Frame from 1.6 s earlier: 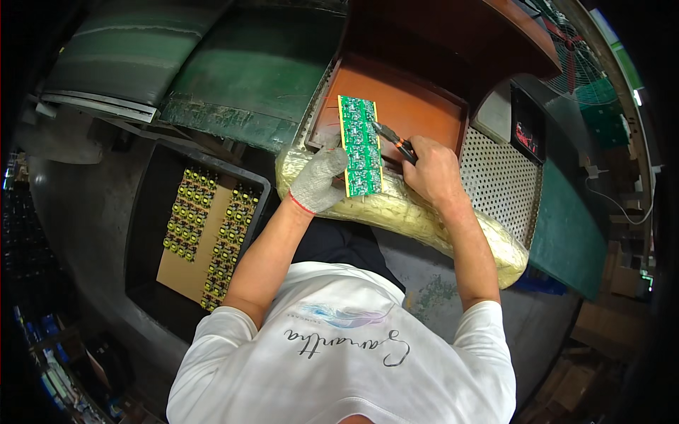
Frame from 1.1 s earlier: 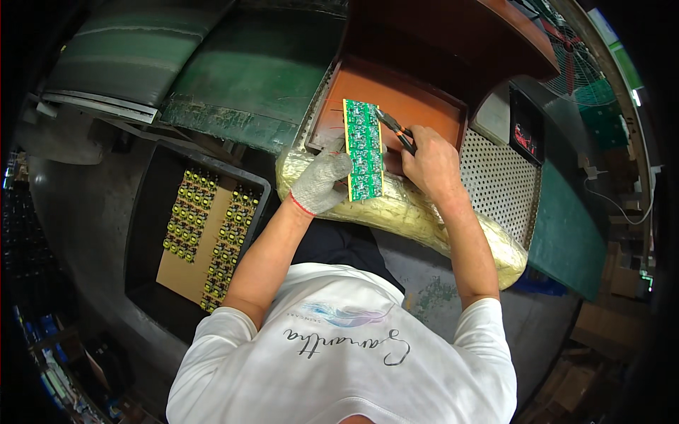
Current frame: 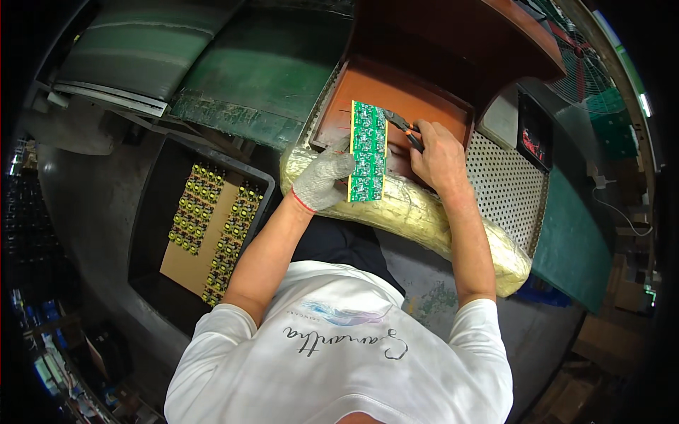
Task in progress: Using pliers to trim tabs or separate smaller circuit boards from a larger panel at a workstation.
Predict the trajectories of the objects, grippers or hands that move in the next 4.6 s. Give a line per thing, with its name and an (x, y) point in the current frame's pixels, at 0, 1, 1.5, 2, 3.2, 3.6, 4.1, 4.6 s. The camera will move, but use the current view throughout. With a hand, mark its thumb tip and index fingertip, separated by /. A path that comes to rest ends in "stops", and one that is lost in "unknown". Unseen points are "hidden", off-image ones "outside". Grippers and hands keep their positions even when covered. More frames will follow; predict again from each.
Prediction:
black-handled cutting pliers: (405, 127) (433, 120) (440, 123) (444, 123) (433, 112) (428, 112) stops
green circuit board panel with yellow components: (367, 152) (174, 222) (173, 254) (182, 256) stops
left hand: (352, 159)/(376, 138) (169, 225)/(171, 211) (181, 250)/(170, 255) (184, 249)/(177, 257) (315, 107)/(317, 96) (418, 73)/(429, 78) (419, 92)/(429, 93) (409, 87)/(415, 83)
right hand: (419, 146)/(419, 127) (427, 127)/(431, 121) (429, 128)/(437, 121) (434, 128)/(442, 123) (430, 122)/(412, 114) (424, 125)/(401, 119) stops

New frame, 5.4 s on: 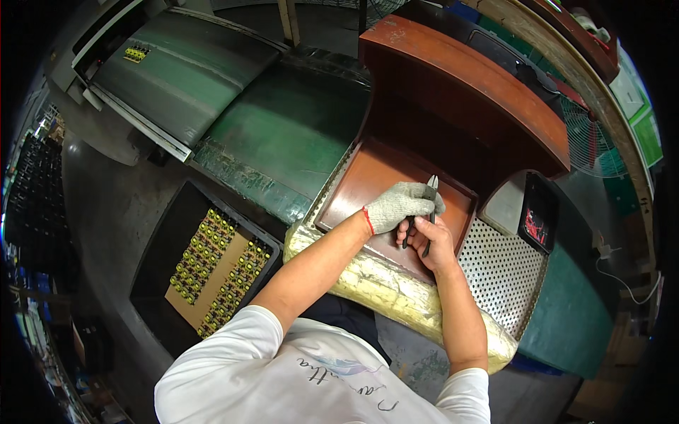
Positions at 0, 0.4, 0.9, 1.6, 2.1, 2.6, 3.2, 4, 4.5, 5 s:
black-handled cutting pliers: (425, 209) (427, 208) (431, 205) (416, 208) (417, 211) (420, 212) (440, 203) stops
left hand: (433, 201)/(437, 209) (436, 207)/(437, 214) (433, 197)/(435, 204) (416, 179)/(425, 182) (410, 177)/(424, 183) (416, 179)/(425, 189) (393, 154)/(419, 171) (372, 144)/(416, 159) (408, 167)/(418, 160) (374, 144)/(417, 161)
right hand: (419, 218)/(407, 218) (418, 221)/(412, 225) (420, 218)/(412, 219) (409, 219)/(398, 217) (408, 224)/(394, 220) (411, 223)/(397, 219) (429, 208)/(417, 203) stops

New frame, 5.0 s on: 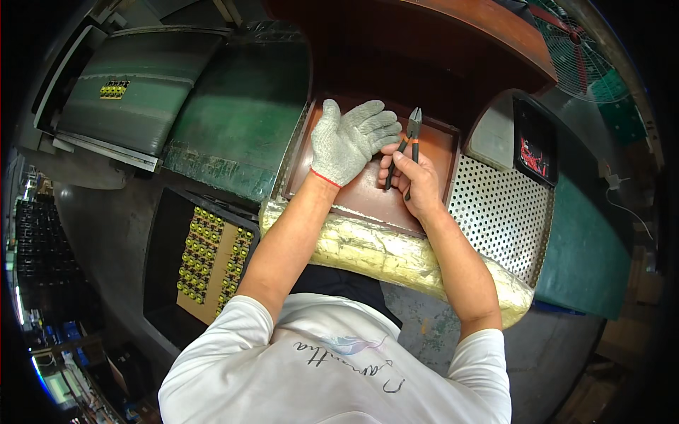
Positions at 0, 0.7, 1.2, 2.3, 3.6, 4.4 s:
black-handled cutting pliers: (410, 143) (402, 147) (390, 159) (394, 159) (383, 161) (388, 163)
left hand: (324, 98)/(379, 105) (335, 100)/(377, 106) (382, 135)/(397, 132) (380, 136)/(401, 139) (367, 118)/(383, 126) (378, 131)/(400, 132)
right hand: (397, 153)/(385, 151) (393, 160)/(377, 159) (383, 171)/(364, 175) (386, 166)/(370, 179) (378, 166)/(362, 180) (386, 169)/(366, 185)

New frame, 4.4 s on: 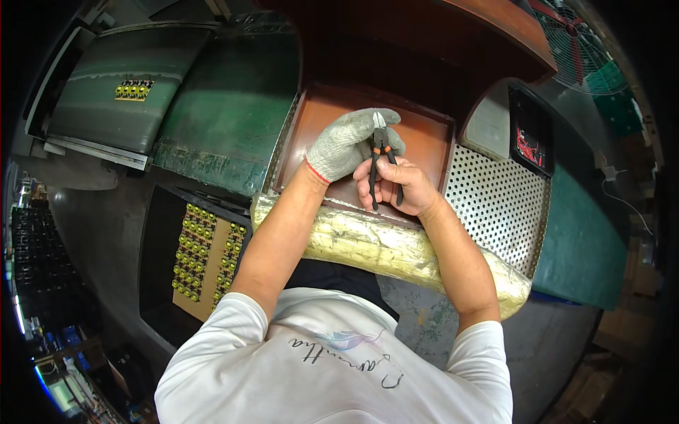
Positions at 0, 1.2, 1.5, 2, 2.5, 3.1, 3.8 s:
black-handled cutting pliers: (382, 154) (391, 142) (390, 141) (390, 141) (391, 141) (393, 142) (406, 141)
left hand: (371, 121)/(394, 122) (389, 138)/(396, 140) (384, 130)/(392, 134) (378, 124)/(387, 134) (380, 124)/(388, 135) (381, 135)/(390, 139) (171, 125)/(174, 121)
right hand: (380, 159)/(359, 176) (399, 139)/(363, 157) (414, 128)/(361, 153) (417, 127)/(359, 152) (418, 128)/(361, 152) (393, 153)/(366, 156) (400, 141)/(388, 143)

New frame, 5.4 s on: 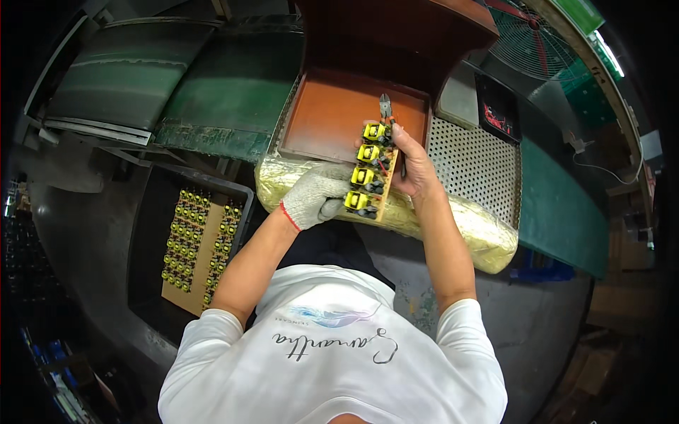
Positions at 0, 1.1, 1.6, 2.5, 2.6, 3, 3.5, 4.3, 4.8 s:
black-handled cutting pliers: (388, 122) (387, 155) (368, 178) (370, 175) (370, 175) (370, 176) (372, 171) (368, 147) (362, 148)
green circuit board panel with yellow components: (371, 170) (293, 143) (291, 142) (296, 143) (296, 144) (298, 143) (301, 144) stops
left hand: (353, 190)/(366, 185) (302, 142)/(323, 130) (300, 141)/(315, 129) (301, 141)/(317, 128) (301, 142)/(318, 129) (304, 142)/(320, 130) (305, 143)/(320, 131) (306, 151)/(324, 133) (314, 156)/(328, 138)
right hand: (398, 124)/(367, 124) (381, 163)/(393, 160) (376, 188)/(383, 177) (380, 189)/(386, 179) (380, 187)/(386, 177) (382, 187)/(385, 178) (381, 182)/(382, 170) (376, 159)/(380, 149) (373, 159)/(377, 149)

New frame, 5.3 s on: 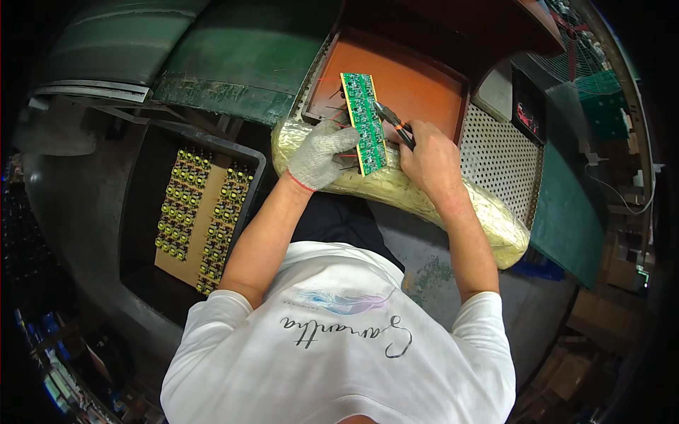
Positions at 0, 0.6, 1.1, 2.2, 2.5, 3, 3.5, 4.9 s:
black-handled cutting pliers: (397, 125) (394, 124) (396, 121) (396, 104) (400, 103) (406, 97) (431, 92) (459, 92)
green circuit board panel with yellow components: (364, 124) (361, 123) (360, 123) (362, 123) (361, 124) (355, 121) (174, 181) (174, 244)
left hand: (358, 131)/(373, 107) (356, 130)/(372, 107) (348, 124)/(367, 106) (351, 126)/(366, 107) (349, 127)/(366, 106) (347, 123)/(364, 106) (172, 187)/(172, 168) (183, 251)/(181, 250)
right hand: (406, 142)/(412, 131) (403, 141)/(410, 130) (408, 137)/(412, 125) (411, 121)/(413, 107) (413, 119)/(415, 110) (412, 104)/(414, 94) (425, 99)/(430, 93) (440, 91)/(445, 87)

